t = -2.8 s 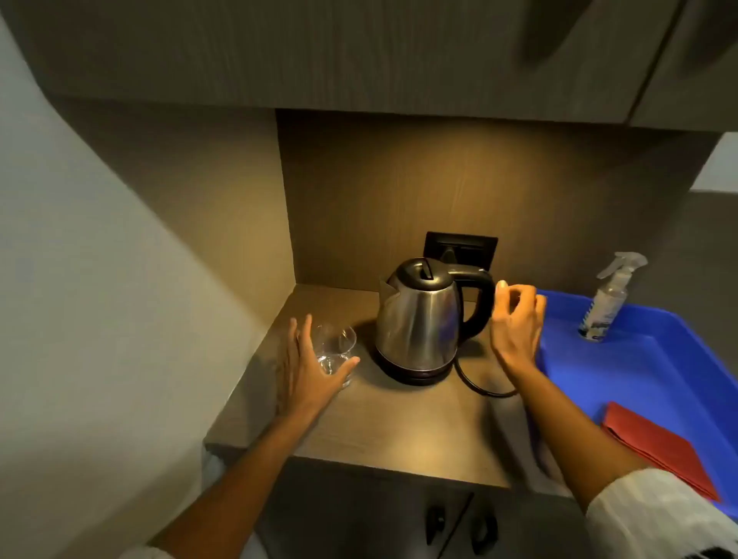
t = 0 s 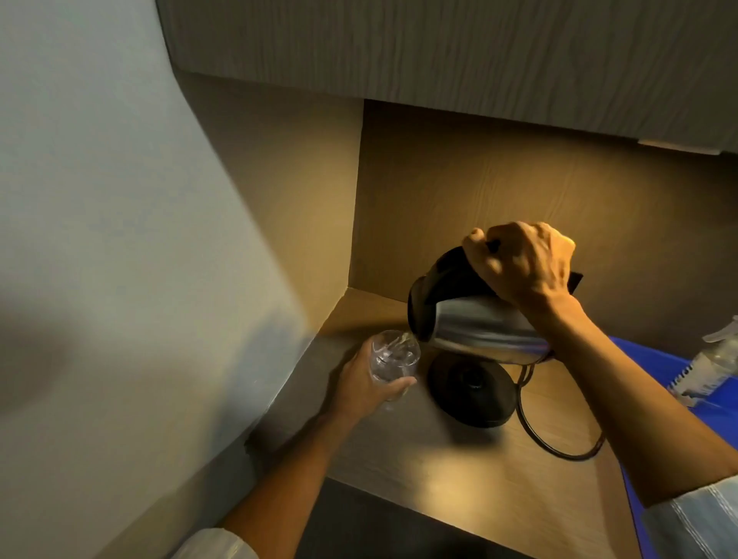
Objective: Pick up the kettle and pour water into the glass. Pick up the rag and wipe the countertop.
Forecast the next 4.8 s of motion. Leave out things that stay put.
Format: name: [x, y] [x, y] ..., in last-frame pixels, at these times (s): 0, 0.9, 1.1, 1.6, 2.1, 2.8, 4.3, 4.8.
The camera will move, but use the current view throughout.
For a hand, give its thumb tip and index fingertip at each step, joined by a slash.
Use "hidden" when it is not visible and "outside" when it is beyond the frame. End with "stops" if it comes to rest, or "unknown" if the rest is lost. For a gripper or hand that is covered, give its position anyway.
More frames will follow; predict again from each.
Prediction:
stainless steel kettle: [484, 311] [497, 351] [488, 351] stops
clear drinking glass: [393, 361] [393, 359] [391, 359] [393, 365] [393, 365] [393, 365] [355, 355] [379, 363]
red folded rag: outside outside outside outside outside [518, 479] [395, 432] [503, 477]
left hand: [416, 382]/[384, 338] [418, 381]/[382, 336] [418, 380]/[381, 336] [542, 423]/[553, 408] outside [493, 445]/[471, 402] [379, 378]/[342, 332] [401, 386]/[361, 341]
right hand: [482, 237]/[502, 272] [600, 335]/[581, 344] [589, 339]/[570, 345] [626, 403]/[615, 401] outside [526, 454]/[534, 433] [381, 450]/[383, 411] [523, 446]/[548, 444]

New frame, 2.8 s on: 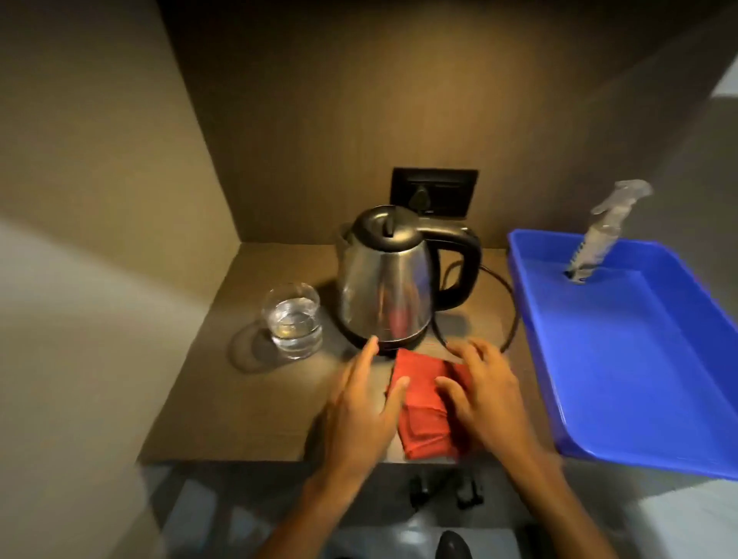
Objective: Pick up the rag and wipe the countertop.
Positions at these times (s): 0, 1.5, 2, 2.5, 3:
clear drinking glass: [294, 322] [239, 326] [274, 325] [275, 333] [275, 333]
red folded rag: [430, 403] [301, 393] [421, 400] [454, 382] [657, 415]
left hand: [402, 378]/[376, 341] [273, 343]/[217, 304] [303, 343]/[249, 306] [399, 346]/[370, 298] [621, 381]/[598, 373]
right hand: [438, 374]/[445, 351] [290, 418]/[290, 374] [437, 366]/[463, 354] [485, 373]/[486, 339] [670, 376]/[655, 393]

